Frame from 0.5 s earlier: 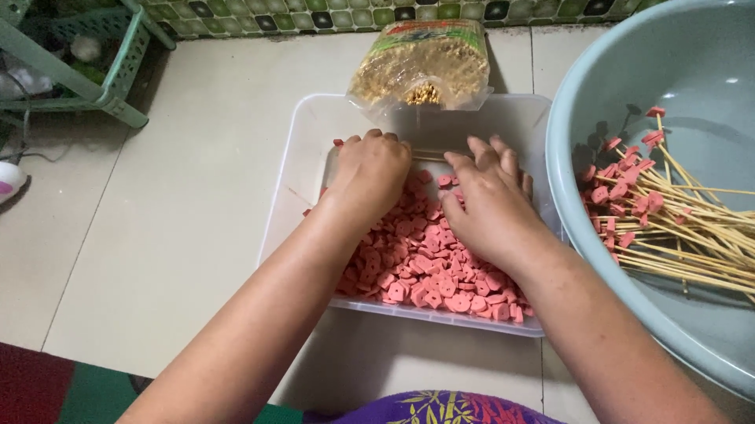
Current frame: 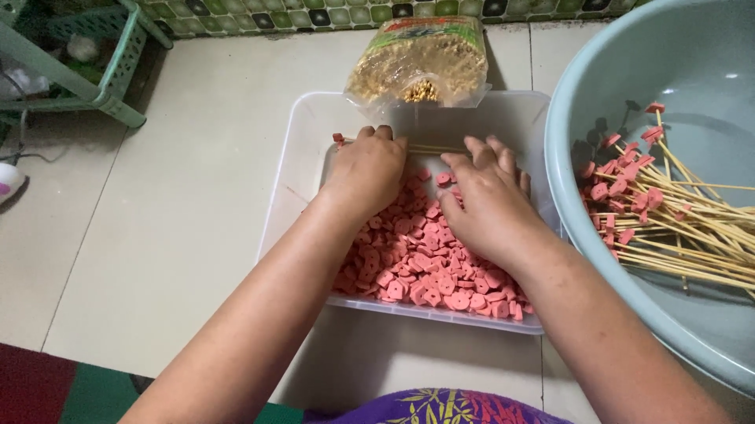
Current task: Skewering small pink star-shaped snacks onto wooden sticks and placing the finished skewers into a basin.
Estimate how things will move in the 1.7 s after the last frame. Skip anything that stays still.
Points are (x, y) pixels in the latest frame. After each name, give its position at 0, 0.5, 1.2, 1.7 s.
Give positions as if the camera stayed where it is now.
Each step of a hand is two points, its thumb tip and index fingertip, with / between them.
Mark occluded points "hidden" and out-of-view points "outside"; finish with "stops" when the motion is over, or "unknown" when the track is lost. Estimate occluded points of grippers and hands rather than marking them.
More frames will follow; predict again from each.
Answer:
left hand: (382, 165)/(394, 154) (407, 176)/(410, 158) (432, 186)/(437, 182) (429, 176)/(439, 169)
right hand: (445, 195)/(449, 162) (443, 198)/(447, 164) (461, 197)/(456, 194) (447, 203)/(453, 207)

